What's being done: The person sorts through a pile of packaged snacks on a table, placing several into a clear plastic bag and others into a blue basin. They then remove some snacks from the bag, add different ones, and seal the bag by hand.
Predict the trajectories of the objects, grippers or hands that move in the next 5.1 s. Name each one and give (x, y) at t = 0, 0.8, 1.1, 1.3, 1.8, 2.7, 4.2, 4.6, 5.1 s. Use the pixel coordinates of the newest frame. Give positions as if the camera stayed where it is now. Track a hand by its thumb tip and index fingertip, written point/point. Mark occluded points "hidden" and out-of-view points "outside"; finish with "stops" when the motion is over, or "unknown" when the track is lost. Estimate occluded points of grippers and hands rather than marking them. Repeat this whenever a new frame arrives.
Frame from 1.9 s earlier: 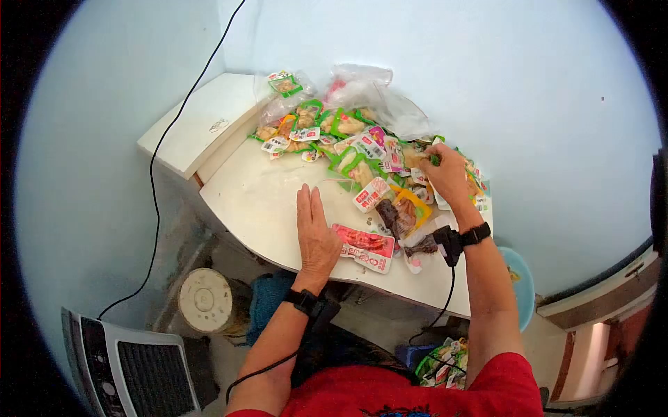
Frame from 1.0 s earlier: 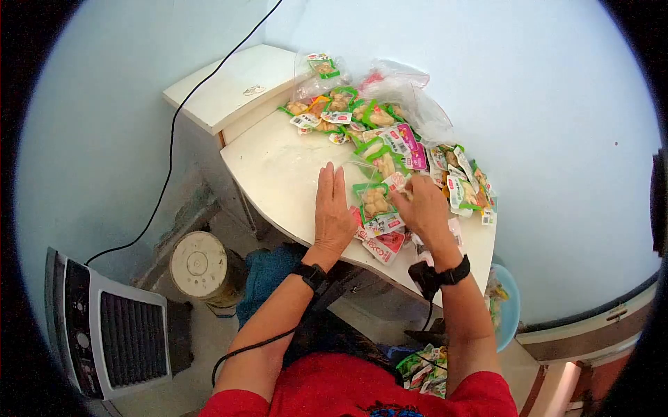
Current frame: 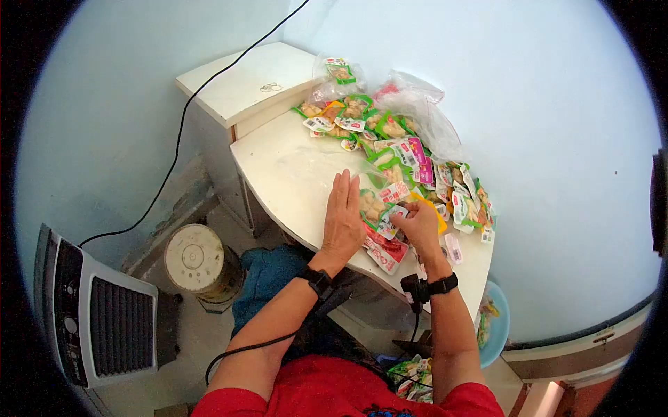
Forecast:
clear zip-top plastic bag: (322, 182) (330, 179) (331, 179) (328, 174) (336, 176) (332, 186) (333, 181) (342, 180) (345, 183)
green-edged packet of round snacks: (380, 212) (391, 207) (371, 203) (368, 191) (336, 181) (321, 185) (321, 185) (321, 185) hidden
red and white snack packet: (385, 251) (385, 251) (385, 251) (385, 251) (385, 251) (385, 251) (381, 214) (335, 189) (320, 190)
left hand: (355, 210)/(354, 178) (356, 214)/(356, 178) (358, 220)/(363, 182) (359, 220)/(365, 182) (370, 224)/(377, 191) (354, 218)/(361, 184) (354, 228)/(367, 189) (369, 231)/(373, 195) (374, 226)/(369, 195)
right hand: (392, 220)/(406, 213) (413, 209)/(413, 204) (386, 201)/(381, 193) (388, 193)/(385, 183) (360, 193)/(355, 181) (391, 222)/(397, 211) (399, 217)/(400, 209) (370, 199)/(367, 189) (351, 209)/(351, 198)

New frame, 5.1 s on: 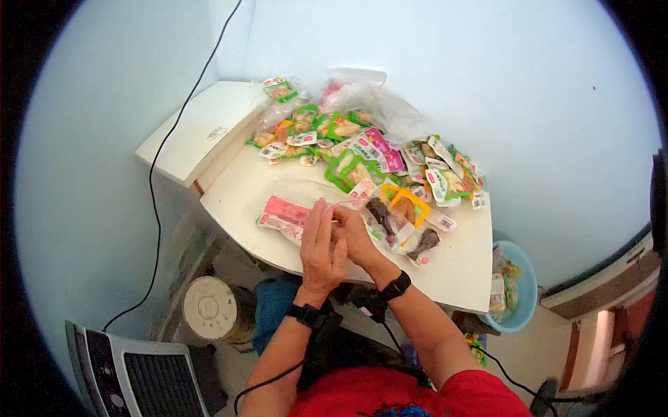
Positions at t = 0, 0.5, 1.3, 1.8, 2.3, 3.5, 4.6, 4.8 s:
green and white chicken feet packet: (446, 185) (446, 185) (446, 185) (446, 185) (446, 185) (442, 176) (370, 196) (370, 198)
left hand: (343, 239)/(328, 209) (342, 236)/(327, 207) (332, 235)/(328, 207) stops
right hand: (322, 225)/(320, 214) (403, 214)/(400, 207) (435, 201)/(431, 187) (400, 213)/(405, 197) (401, 198)/(409, 186) (433, 199)/(444, 166) (383, 199)/(371, 186) (384, 205)/(371, 189)

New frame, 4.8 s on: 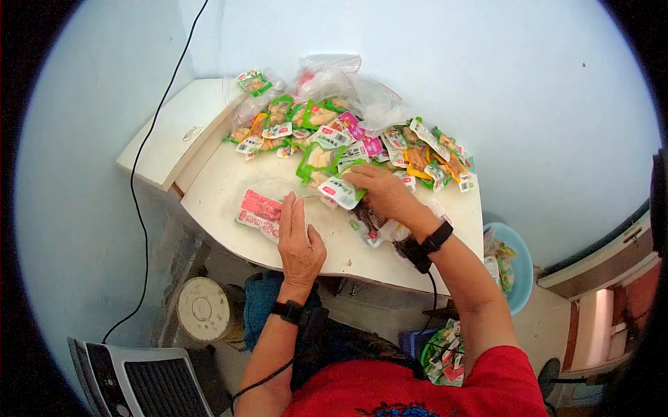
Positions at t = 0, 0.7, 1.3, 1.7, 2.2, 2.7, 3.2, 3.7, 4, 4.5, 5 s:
green and white chicken feet packet: (349, 187) (421, 132) (366, 163) stops
magenta and white snack packet: (363, 148) (388, 158) (348, 195) stops
green-edged packet of round snacks: hidden hidden hidden hidden (419, 172) (423, 193) (426, 203) (354, 231) (326, 221) (284, 201) (277, 193)
right hand: (363, 193)/(348, 177) (405, 144)/(406, 146) (403, 159)/(404, 159) (403, 177)/(415, 185) (414, 153)/(412, 163) (449, 174)/(448, 181) (441, 198)/(442, 194) (388, 218)/(382, 213) (353, 210)/(348, 198) (322, 202)/(319, 191) (320, 179)/(306, 179)

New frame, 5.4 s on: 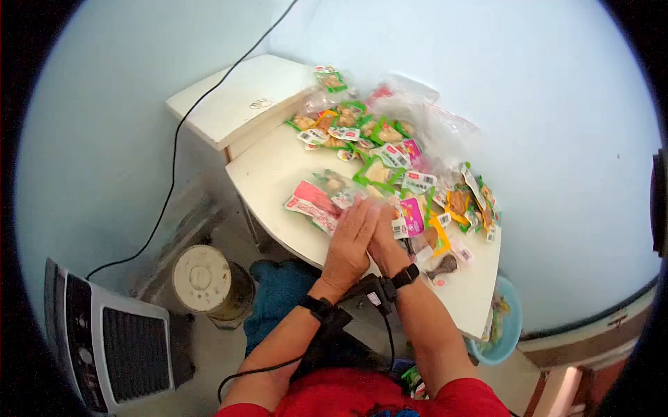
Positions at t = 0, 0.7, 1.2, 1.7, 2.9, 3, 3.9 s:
clear zip-top plastic bag: (330, 198) (333, 201) (333, 202) (331, 202) (341, 213) (341, 212) (348, 218)
magenta and white snack packet: (408, 218) (397, 220) (394, 221) (423, 239) (359, 209) (359, 208) (356, 204)
left hand: (365, 235)/(375, 208) (361, 238)/(373, 211) (362, 239)/(376, 213) (359, 238)/(370, 205) (372, 257)/(377, 226) (374, 257)/(376, 228) (344, 273)/(354, 251)
right hand: (372, 193)/(356, 193) (409, 216)/(421, 203) (407, 218)/(412, 211) (448, 237)/(447, 228) (377, 226)/(376, 214) (373, 222)/(372, 210) (406, 239)/(409, 218)

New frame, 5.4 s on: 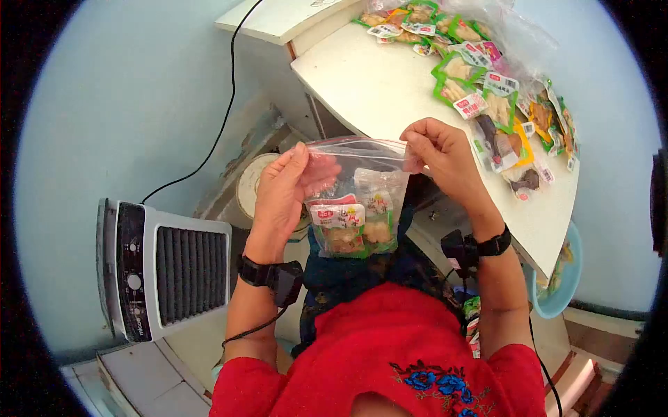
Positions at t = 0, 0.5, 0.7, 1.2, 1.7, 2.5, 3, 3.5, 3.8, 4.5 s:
clear zip-top plastic bag: (355, 196) (354, 197) (353, 202) (353, 219) (374, 227) (354, 240) (338, 243) (363, 240) (374, 244) (358, 246)
red and white snack packet: (334, 201) (334, 205) (334, 221) hidden hidden hidden hidden hidden hidden (326, 277)
left hand: (299, 145)/(321, 156) (297, 150)/(317, 155) (285, 170)/(304, 174) (332, 231)/(323, 179) (345, 221)/(343, 213) (329, 242)/(325, 234) (281, 245)/(270, 229) (354, 267)/(352, 254) (349, 273)/(345, 262) (351, 224)/(347, 226)
right hand: (408, 136)/(401, 141) (407, 149)/(407, 148) (416, 165)/(415, 164) (411, 202)/(413, 197) (418, 211)/(420, 193) (393, 249)/(382, 235) (398, 250)/(392, 239) (389, 261)/(385, 249) (396, 278)/(388, 237) (380, 269)/(361, 257)

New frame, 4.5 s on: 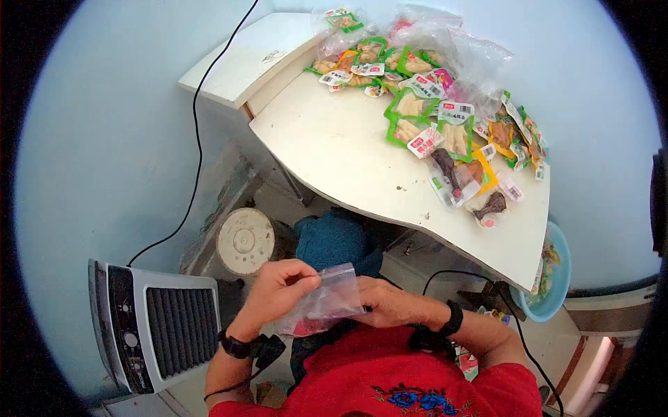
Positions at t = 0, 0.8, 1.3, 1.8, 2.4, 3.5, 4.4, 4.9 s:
clear zip-top plastic bag: (326, 300) (317, 317) (421, 246) (583, 267) (555, 286) (538, 296) hidden hidden
left hand: (316, 281)/(313, 284) (324, 293)/(328, 289) (345, 236)/(350, 242) (452, 201)/(448, 207) (459, 191)/(453, 195) stops
right hand: (351, 317)/(330, 309) (348, 313)/(332, 297) (457, 248)/(447, 233) (583, 279)/(581, 271) (567, 284)/(569, 279) (547, 304)/(547, 304) (529, 302)/(535, 286) (517, 319)/(528, 295)

